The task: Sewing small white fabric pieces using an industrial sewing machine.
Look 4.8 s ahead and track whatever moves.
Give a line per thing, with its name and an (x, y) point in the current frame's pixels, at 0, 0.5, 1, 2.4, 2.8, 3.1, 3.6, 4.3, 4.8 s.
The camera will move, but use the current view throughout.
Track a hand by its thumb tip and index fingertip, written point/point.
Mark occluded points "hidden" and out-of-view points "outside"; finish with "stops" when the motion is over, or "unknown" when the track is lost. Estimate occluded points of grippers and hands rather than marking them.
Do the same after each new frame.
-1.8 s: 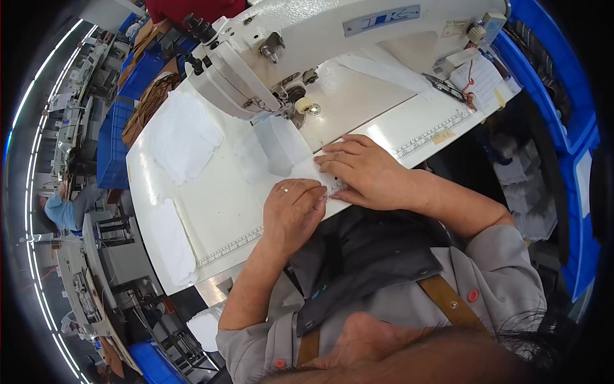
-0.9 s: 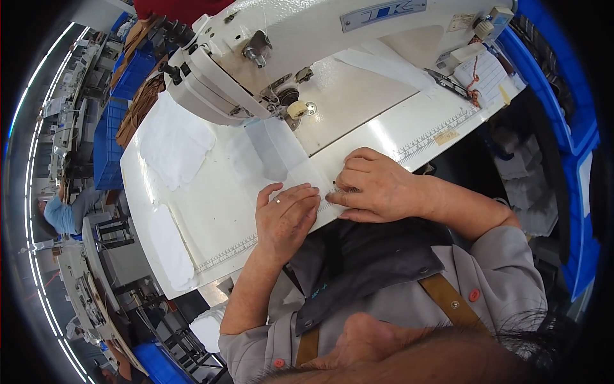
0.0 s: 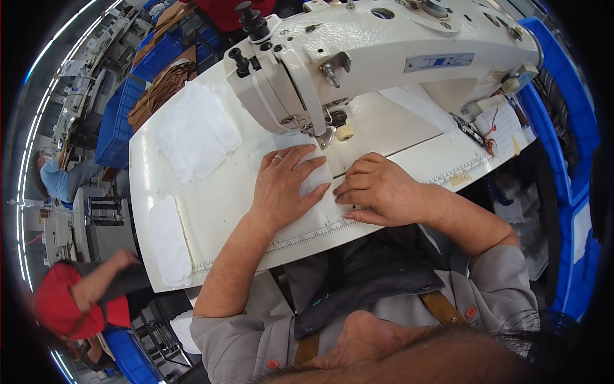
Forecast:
white fabric panel with strip: (302, 178) (290, 149) (276, 138) (197, 136) (197, 136) (197, 136) (197, 136) hidden hidden
thin white fabric panel: hidden hidden hidden (180, 233) (177, 233) (177, 232) (103, 258) (284, 229) (316, 211)
left hand: (320, 186)/(321, 161) (317, 181)/(317, 159) (298, 151)/(299, 134) (184, 237)/(177, 233) (182, 239)/(179, 238) (181, 238)/(180, 239) (84, 273)/(86, 262) (298, 229)/(288, 214) (335, 206)/(317, 167)
right hand: (352, 220)/(345, 204) (341, 188)/(334, 173) (334, 179)/(324, 153) (339, 171)/(323, 157) (246, 248)/(222, 240) (206, 259)/(179, 237) (206, 265)/(185, 238) (309, 156)/(296, 157) (411, 105)/(415, 95)

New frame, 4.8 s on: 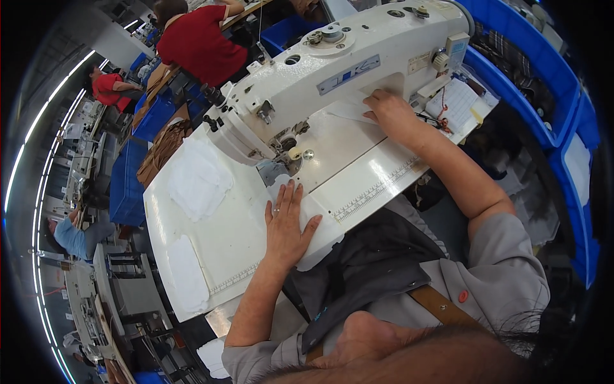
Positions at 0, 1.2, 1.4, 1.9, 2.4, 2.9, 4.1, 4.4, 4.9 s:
thin white fabric panel: (302, 223) (304, 222) (303, 227) (305, 223) (308, 222) (308, 222) (292, 213) (290, 206) (284, 203)
narrow white fabric strip: (353, 110) (363, 112) (350, 176) (301, 209) (303, 203) (312, 204) (310, 202) (307, 199) (296, 197)
left hand: (318, 216)/(298, 187) (314, 213)/(300, 187) (314, 197)/(304, 180) (286, 184)/(283, 183) (291, 184)/(286, 183) (293, 184)/(288, 182) (293, 190)/(290, 177) (291, 187)/(289, 173) (312, 221)/(306, 191)
right hand: (367, 115)/(369, 105) (369, 118)/(373, 111) (349, 178)/(351, 163) (316, 209)/(297, 203) (318, 205)/(312, 202) (333, 205)/(320, 197) (327, 202)/(314, 194) (324, 198)/(311, 191) (319, 205)/(309, 195)

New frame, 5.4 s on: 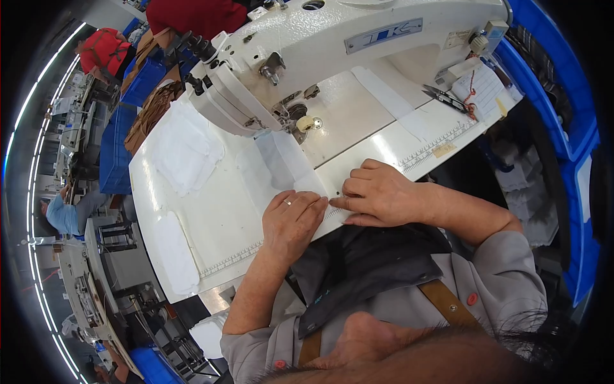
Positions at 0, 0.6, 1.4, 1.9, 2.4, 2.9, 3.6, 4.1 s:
thin white fabric panel: (286, 178) (286, 179) (280, 178) (282, 176) (269, 155) (260, 136) (217, 147) (185, 152)
narrow white fabric strip: (300, 173) (300, 175) (298, 170) (302, 171) (293, 154) (284, 140) hidden hidden
left hand: (321, 205)/(325, 202) (318, 211)/(324, 202) (312, 195)/(308, 175) (305, 183)/(303, 157) (295, 171)/(293, 148) (262, 130)/(257, 119) (217, 132)/(202, 134) (175, 187)/(165, 186)
right hand: (353, 221)/(340, 204) (348, 239)/(335, 212) (347, 226)/(336, 205) (342, 218)/(333, 194) (327, 189)/(317, 166) (316, 175)/(308, 150) (321, 160)/(314, 147) (320, 157)/(313, 146)

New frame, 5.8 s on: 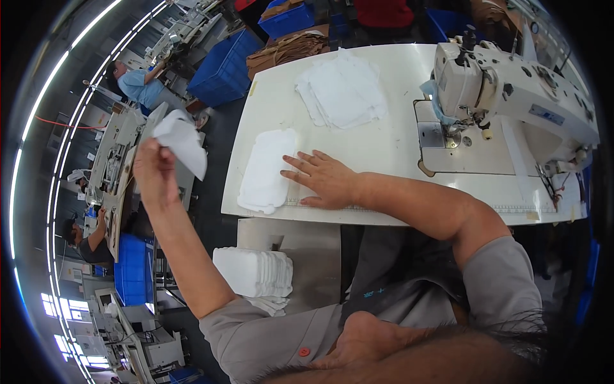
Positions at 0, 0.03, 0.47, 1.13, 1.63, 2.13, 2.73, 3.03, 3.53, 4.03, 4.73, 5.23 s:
thin white fabric panel: (182, 142) (200, 141) (424, 170) (427, 227) (418, 202) (423, 202) (431, 201) (431, 201) (431, 201) (431, 201) (431, 201) (410, 199)
narrow white fabric strip: hidden hidden hidden hidden hidden (506, 146) (477, 180) (447, 194) (446, 195) (452, 198) (434, 185) (416, 205)
bunch of white fabric strips: (516, 156) (516, 156) (516, 156) (516, 156) (516, 156) (507, 146) (478, 180) (448, 194) (447, 195) (461, 202) (512, 151) (512, 151)
left hand: (146, 147)/(150, 144) (166, 142)/(170, 138) (383, 190)/(383, 187) (432, 196)/(431, 180) (424, 207)/(419, 156) unknown
right hand: (302, 205)/(287, 178) (307, 207)/(291, 181) (410, 182)/(402, 168) (460, 169)/(406, 197) (477, 225)/(466, 212) (509, 173)/(518, 155) (483, 197)/(486, 174) (455, 218)/(456, 203) (455, 186)/(446, 175) (463, 181)/(457, 185) (449, 182)/(439, 160) (433, 207)/(421, 192)

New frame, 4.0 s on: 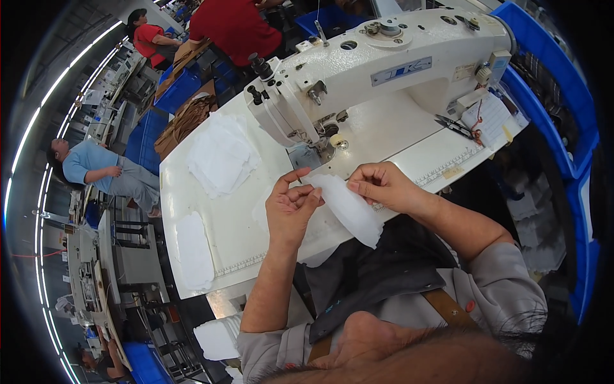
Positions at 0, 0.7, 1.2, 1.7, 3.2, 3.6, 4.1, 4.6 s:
thin white fabric panel: (312, 230) (312, 230) (297, 232) (308, 224) (308, 218) (310, 200) (315, 195) (314, 195)
narrow white fabric strip: (347, 206) (328, 202) (324, 225) (328, 216) (331, 211) (333, 197) (336, 194) (334, 190)
bunch of white fabric strips: (357, 206) (399, 124) stops
left hand: (317, 191)/(306, 172) (287, 190)/(286, 184) (301, 201)/(296, 196) (303, 188)/(298, 181) (306, 186)/(305, 175) (317, 185)/(318, 170) (317, 176)/(317, 162) (316, 184)/(317, 163)
right hand: (349, 187)/(348, 192) (341, 192)/(317, 180) (337, 221)/(318, 214) (341, 210)/(323, 201) (339, 204)/(325, 196) (342, 190)/(328, 181) unknown

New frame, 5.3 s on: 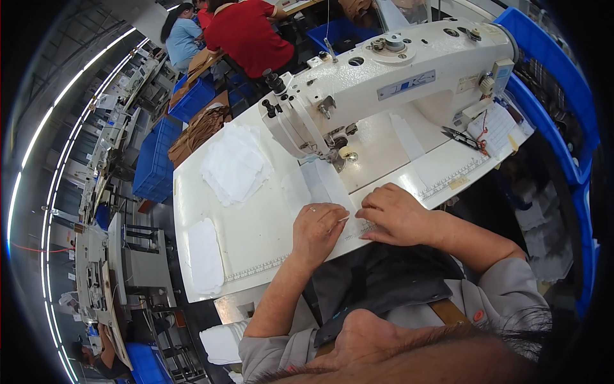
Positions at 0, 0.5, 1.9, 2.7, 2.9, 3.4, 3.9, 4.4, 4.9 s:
thin white fabric panel: (321, 197) (318, 197) (322, 202) (321, 201) (321, 201) (325, 203) (315, 187) (310, 168) (298, 157)
narrow white fabric strip: (338, 192) (336, 190) (337, 198) (336, 195) (337, 194) (340, 197) (333, 183) (331, 169) (323, 166)
left hand: (344, 219)/(345, 214) (351, 224)/(353, 218) (349, 231)/(354, 223) (351, 232)/(354, 225) (350, 235)/(353, 227) (345, 210)/(342, 186) (341, 200)/(339, 179) (336, 187)/(336, 178) (333, 177)/(324, 156)
right hand: (368, 236)/(360, 215) (371, 243)/(365, 226) (372, 250)/(367, 232) (371, 243)/(367, 226) (369, 235)/(363, 220) (369, 227)/(366, 218) (362, 204)/(356, 198) (352, 179)/(344, 170) (353, 178)/(342, 164)

